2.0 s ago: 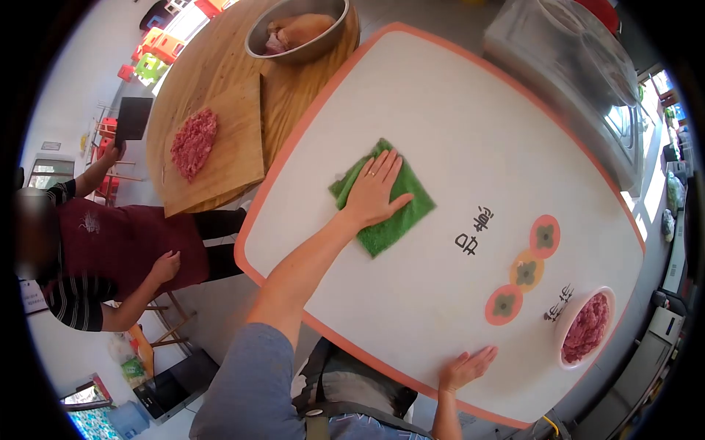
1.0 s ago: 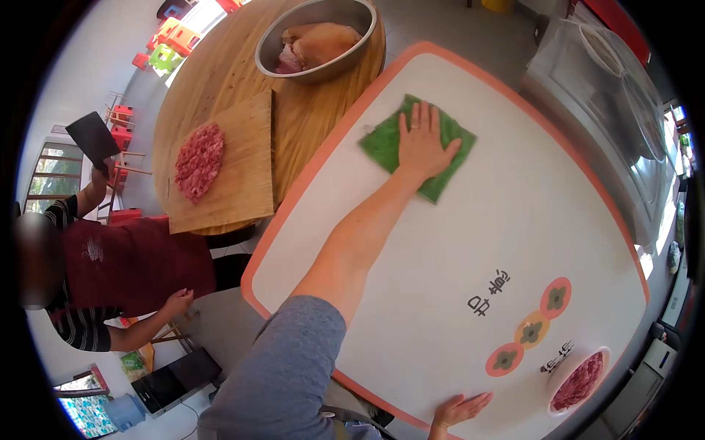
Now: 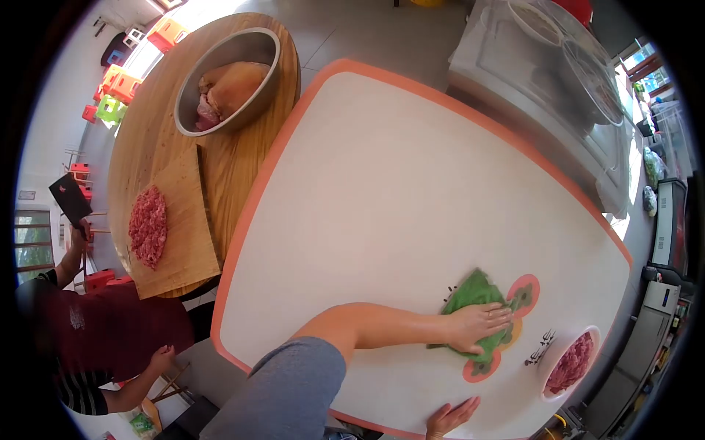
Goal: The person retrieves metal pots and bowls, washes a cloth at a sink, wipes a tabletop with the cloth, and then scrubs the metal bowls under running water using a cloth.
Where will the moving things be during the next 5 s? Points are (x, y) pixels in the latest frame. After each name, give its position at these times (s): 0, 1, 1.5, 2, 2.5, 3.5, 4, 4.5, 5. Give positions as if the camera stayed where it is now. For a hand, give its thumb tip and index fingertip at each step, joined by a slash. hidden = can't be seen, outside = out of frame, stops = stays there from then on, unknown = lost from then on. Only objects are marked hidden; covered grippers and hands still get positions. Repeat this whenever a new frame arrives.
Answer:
green cloth: (476, 316) (535, 188) (550, 291) (475, 385) (465, 396) (441, 394) (456, 272) (614, 278) (596, 385)
pink plastic bowl of chopped meat: (571, 363) (571, 363) (571, 363) (571, 365) (546, 354) (330, 170) stops
left hand: (481, 353)/(507, 321) (564, 196)/(556, 161) (566, 306)/(575, 282) (483, 402)/(503, 385) (451, 413)/(467, 398) (330, 322)/(319, 299) (335, 325)/(327, 302) (344, 326)/(339, 302) (341, 328)/(339, 306)
right hand: (451, 404)/(475, 398) (453, 405)/(476, 398) (460, 411)/(478, 402) (554, 397)/(553, 388) (532, 395)/(532, 386) (462, 376)/(489, 364) (424, 299)/(444, 270) (608, 281)/(615, 276) (607, 387)/(604, 380)

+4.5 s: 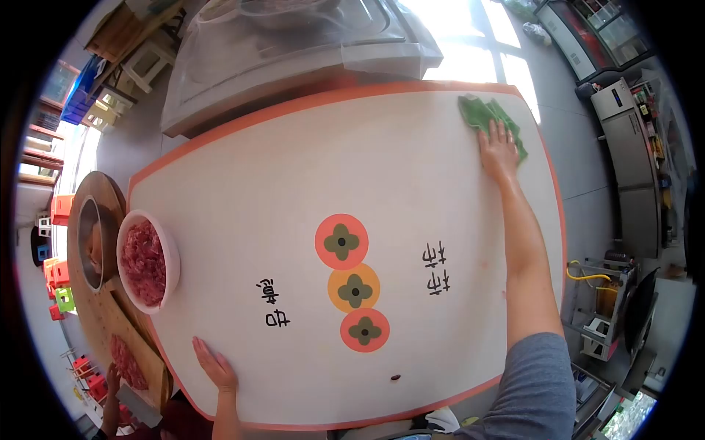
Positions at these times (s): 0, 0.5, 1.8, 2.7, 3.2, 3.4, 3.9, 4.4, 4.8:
green cloth: (491, 124) (583, 246) (474, 173) (253, 311) (302, 191) (257, 359) (304, 358) (408, 408) (575, 299)
left hand: (218, 355)/(200, 341) (217, 358)/(201, 343) (217, 355)/(201, 342) (212, 357)/(195, 343) (212, 357)/(196, 346) (212, 361)/(198, 351) outside unknown
right hand: (482, 134)/(493, 121) (599, 239)/(591, 233) (451, 173)/(461, 150) (251, 345)/(232, 327) (273, 199)/(276, 167) (256, 380)/(240, 362) (281, 362)/(279, 341) (397, 420)/(389, 412) (576, 306)/(579, 297)

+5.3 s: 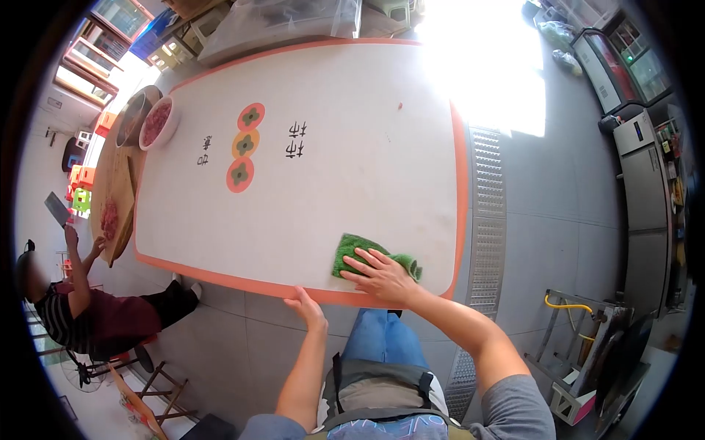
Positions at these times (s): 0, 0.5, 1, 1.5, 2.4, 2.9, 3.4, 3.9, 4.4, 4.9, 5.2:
green cloth: (372, 261) (501, 131) (387, 112) (502, 92) outside outside outside outside outside outside outside
left hand: (296, 286)/(284, 294) (295, 288)/(286, 298) (295, 288)/(285, 302) (296, 286)/(287, 304) outside outside outside outside outside outside outside
right hand: (359, 285)/(345, 269) (501, 113)/(500, 115) (372, 127)/(359, 116) (488, 69)/(488, 69) outside outside outside outside outside outside outside

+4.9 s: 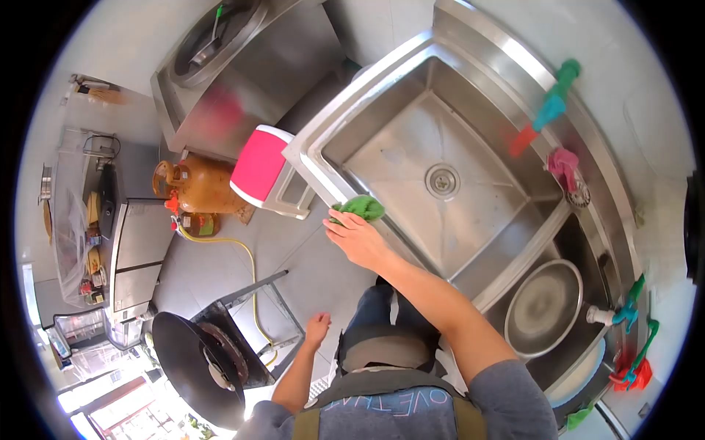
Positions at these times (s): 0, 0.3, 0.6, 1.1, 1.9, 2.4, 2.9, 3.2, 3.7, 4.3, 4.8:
green cloth: (359, 209) (318, 122) (412, 48) (531, 227) (552, 314) (555, 327) (555, 324) (554, 321) (552, 301) (551, 306) (551, 310)
pink cloth: (563, 167) (563, 167) (563, 167) (563, 167) (564, 167) (582, 173) (540, 314) (541, 305) (534, 295) (528, 312) (534, 316)
left hand: (328, 314)/(329, 315) (334, 311)/(335, 313) (314, 284)/(316, 287) (398, 240)/(413, 243) (585, 212)/(595, 201) (614, 204)/(606, 199) (552, 338)/(546, 331) (556, 309)/(554, 314) (552, 300)/(549, 305) (549, 301)/(542, 309) (545, 306)/(539, 309)
right hand: (341, 240)/(330, 230) (313, 139)/(303, 133) (403, 56)/(400, 48) (552, 228)/(551, 220) (550, 326)/(551, 326) (563, 330)/(558, 327) (558, 327)/(565, 329) (550, 321)/(553, 318) (551, 317)/(553, 314) (543, 315)/(546, 310) (557, 312)/(562, 314)

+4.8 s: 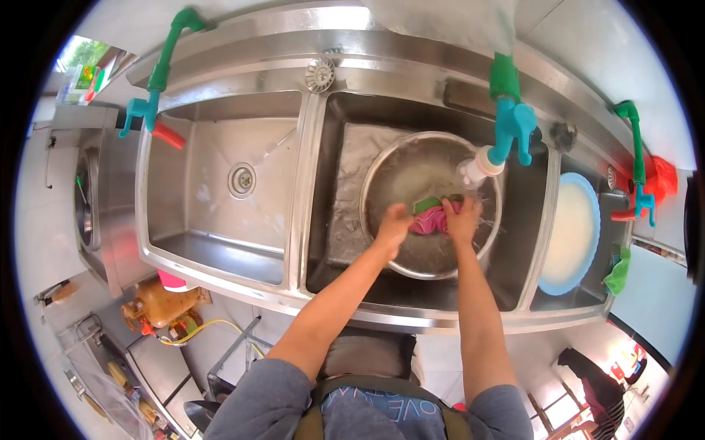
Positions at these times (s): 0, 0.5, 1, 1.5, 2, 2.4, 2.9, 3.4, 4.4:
green cloth: (434, 205) (425, 207) (430, 228) (383, 259) (373, 286) (336, 327) (280, 336) (248, 312) (296, 322)
pink cloth: (433, 221) (419, 239) (393, 251) (374, 259) (359, 288) (311, 335) (239, 347) (212, 327) (278, 353)
large steel basin: (431, 206) (431, 206) (431, 206) (432, 206) (428, 232) (406, 265) (337, 291) (270, 266) (277, 281)
left hand: (413, 208)/(412, 215) (425, 203)/(434, 217) (424, 211)/(435, 215) (376, 240)/(368, 231) (368, 270)/(366, 263) (323, 311)/(325, 299) (235, 330)/(241, 321) (196, 310)/(202, 307) (270, 333)/(270, 342)
right hand: (450, 198)/(464, 195) (424, 202)/(438, 200) (423, 230)/(431, 223) (473, 231)/(491, 225) (498, 234)/(501, 234) (498, 269)/(502, 269) (464, 314)/(467, 312) (358, 252)/(357, 253) (84, 194)/(101, 162)

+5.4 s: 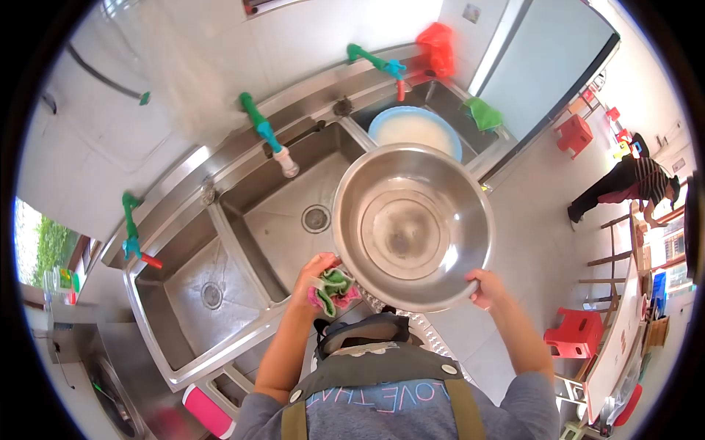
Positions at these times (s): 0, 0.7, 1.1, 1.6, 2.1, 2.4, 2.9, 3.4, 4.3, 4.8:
green cloth: (332, 289) (411, 192) (479, 115) (480, 111) (484, 115) stops
pink cloth: (336, 298) (413, 206) (473, 95) (493, 113) stops
large steel basin: (412, 227) (530, 233) (550, 234) (570, 235) (585, 276) (580, 301) (558, 275) (401, 208) (310, 209) (299, 213)
blue faucet handle: (267, 132) (267, 132) (267, 132) (267, 132) (267, 132) (267, 132) (267, 132) (267, 132) (285, 124) (282, 127)
left hand: (330, 256)/(337, 261) (431, 179)/(442, 168) (493, 102)/(480, 86) (511, 120)/(498, 113) (565, 233)/(563, 247) (578, 253)/(572, 264) (537, 225)/(535, 236) (301, 156)/(283, 138) (295, 123)/(279, 124) (290, 127)/(278, 124)
right hand: (468, 273)/(470, 276) (533, 285)/(536, 289) (548, 278)/(548, 278) (572, 268)/(571, 269) (595, 323)/(609, 316) (582, 358)/(576, 344) (581, 311)/(573, 300) (473, 201)/(448, 202) (357, 193)/(342, 204) (344, 203)/(334, 214)

